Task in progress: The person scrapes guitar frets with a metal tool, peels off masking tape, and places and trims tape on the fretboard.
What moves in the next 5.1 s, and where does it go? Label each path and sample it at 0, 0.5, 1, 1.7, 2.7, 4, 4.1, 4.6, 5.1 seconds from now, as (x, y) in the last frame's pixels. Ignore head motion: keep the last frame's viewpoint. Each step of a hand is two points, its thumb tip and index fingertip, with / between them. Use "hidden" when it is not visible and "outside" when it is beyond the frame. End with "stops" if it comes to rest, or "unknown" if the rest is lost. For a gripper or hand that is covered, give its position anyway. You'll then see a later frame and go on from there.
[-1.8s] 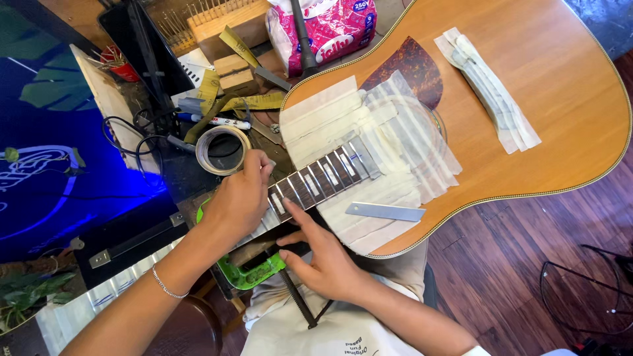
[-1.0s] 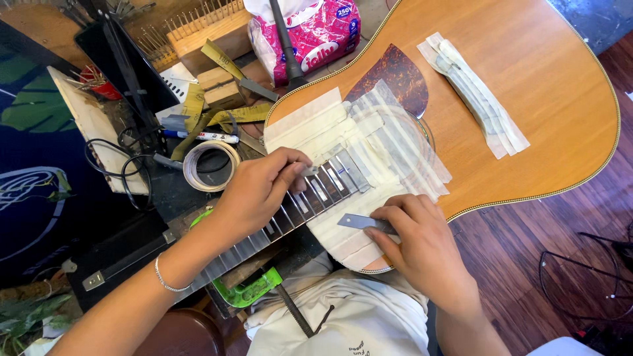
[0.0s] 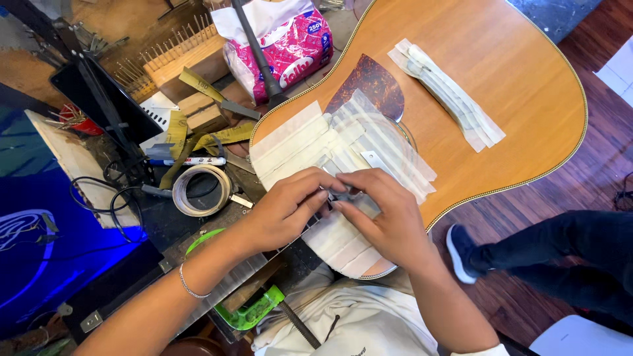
masking tape strip: (331, 196) (332, 193) (328, 188) (324, 184) (324, 184) (325, 185) (325, 186) (326, 188) (326, 181)
left hand: (324, 189)/(343, 191) (325, 192)/(330, 186) (326, 191)/(328, 177) (312, 172)/(314, 169) (311, 172)/(316, 161) (310, 176)/(312, 156) (311, 174)/(314, 156) (301, 179)/(313, 170) (321, 202)/(335, 192)
right hand: (336, 203)/(337, 174) (343, 199)/(341, 193) (332, 217)/(339, 209) (340, 198)/(329, 194) (345, 203)/(336, 199) (343, 207)/(339, 206) (342, 208)/(339, 206) (353, 208)/(348, 209) (359, 202)/(351, 205)

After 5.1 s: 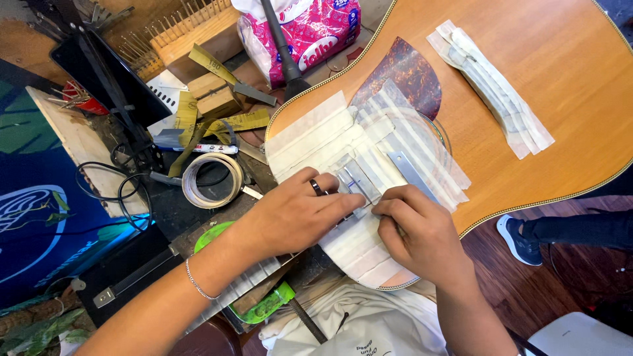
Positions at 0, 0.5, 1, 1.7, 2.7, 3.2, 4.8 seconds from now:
masking tape strip: (350, 186) (350, 185) (347, 196) (337, 173) (348, 199) (350, 197) (359, 189)
left hand: (344, 210)/(359, 199) (341, 205)/(353, 196) (318, 174)/(330, 169) (317, 174)/(328, 163) (317, 171)/(332, 163) (314, 172)/(329, 164) (328, 215)/(341, 194)
right hand: (385, 210)/(376, 213) (384, 209)/(378, 212) (368, 213)/(369, 201) (338, 174)/(363, 177) (346, 180)/(375, 190) (346, 180)/(372, 188) (388, 231)/(381, 210)

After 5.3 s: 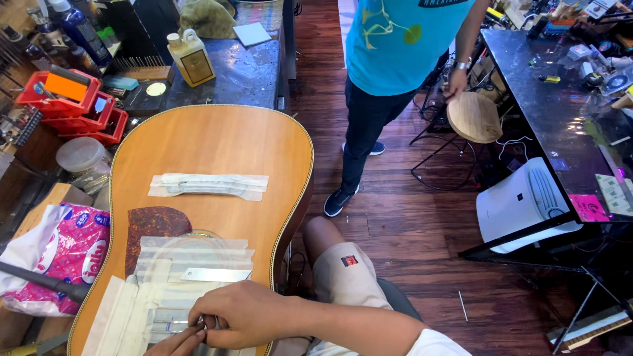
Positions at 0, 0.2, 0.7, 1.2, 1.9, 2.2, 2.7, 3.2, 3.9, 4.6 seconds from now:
metal utility blade: (217, 275) (217, 275) (217, 275) (217, 275) (217, 275) (217, 275) hidden hidden hidden (191, 280)
right hand: (211, 334)/(196, 327) (210, 333)/(195, 325) (310, 301)/(294, 286) (353, 286)/(339, 269) (322, 295)/(303, 278) (270, 285)/(262, 265) (194, 323)/(160, 282) (176, 333)/(126, 297) (155, 328)/(111, 298) (225, 276)/(230, 264)

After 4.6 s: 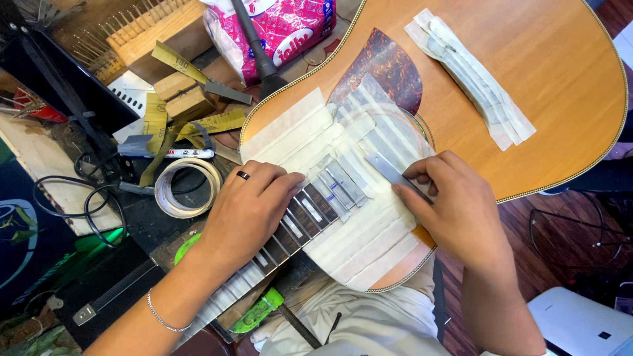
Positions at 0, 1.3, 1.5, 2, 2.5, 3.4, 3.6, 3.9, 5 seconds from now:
metal utility blade: (397, 179) (344, 176) (340, 175) (333, 177) (331, 178) (331, 178) (329, 178) (330, 179) (364, 218)
left hand: (292, 188)/(298, 177) (296, 182)/(295, 179) (298, 185)/(283, 185) (301, 187)/(287, 186) (300, 186)/(299, 182) stops
right hand: (398, 188)/(409, 179) (359, 197)/(349, 172) (354, 200)/(344, 174) (348, 206)/(339, 176) (350, 205)/(338, 178) (349, 204)/(338, 176) (348, 206)/(334, 179) (349, 207)/(334, 180) (386, 245)/(368, 219)

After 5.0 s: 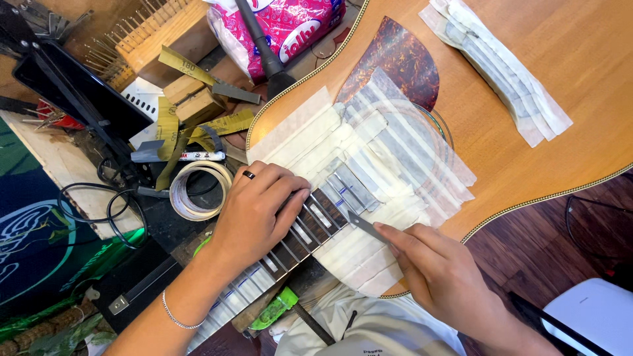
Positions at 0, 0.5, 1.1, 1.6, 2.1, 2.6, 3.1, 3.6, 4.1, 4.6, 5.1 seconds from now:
metal utility blade: (371, 229) (376, 228) (371, 231) (390, 223) (393, 284) (399, 240) (376, 238) (367, 231) (366, 232) (372, 232) (371, 219)
left hand: (306, 191)/(307, 188) (306, 191)/(307, 187) (309, 195)/(309, 189) (346, 236)/(344, 219) (350, 266)/(347, 258) (344, 245)/(342, 223) (347, 230)/(347, 200) (347, 229)/(344, 200) (345, 229)/(344, 201) (345, 229)/(345, 201) (321, 214)/(317, 186)
right hand: (397, 252)/(378, 224) (400, 249)/(388, 223) (397, 252)/(382, 228) (422, 244)/(402, 229) (447, 299)/(385, 271) (391, 265)/(381, 244) (389, 261)/(379, 229) (390, 261)/(373, 232) (392, 261)/(371, 231) (396, 250)/(376, 225) (396, 235)/(379, 212)

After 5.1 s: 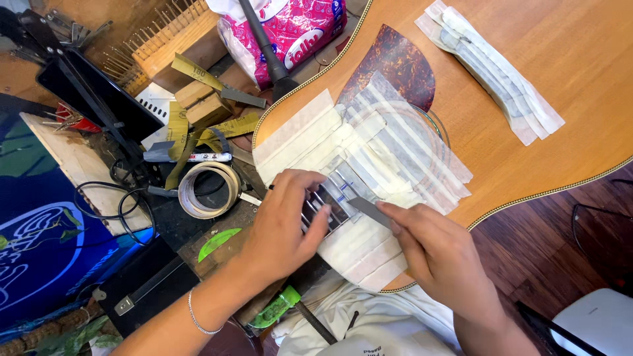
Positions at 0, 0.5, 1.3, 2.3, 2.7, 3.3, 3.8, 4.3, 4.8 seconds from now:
metal utility blade: (373, 213) (346, 194) (373, 224) (399, 227) (401, 226) (397, 225) (416, 219) hidden hidden
thin masking tape offcut: hidden hidden hidden hidden hidden (316, 198) (294, 172) (312, 181) (313, 176)
left hand: (325, 207)/(322, 182) (302, 189)/(302, 179) (338, 215)/(340, 204) (344, 207)/(336, 210) (347, 220)/(350, 217) (310, 183)/(302, 184) (274, 160)/(267, 165) (285, 182)/(299, 174) (296, 185)/(313, 170)
right hand: (397, 228)/(381, 206) (365, 207)/(350, 185) (399, 245)/(378, 221) (426, 238)/(407, 220) (426, 236)/(409, 218) (423, 232)/(406, 218) (423, 244)/(427, 203) (356, 227)/(348, 209) (343, 229)/(327, 209)

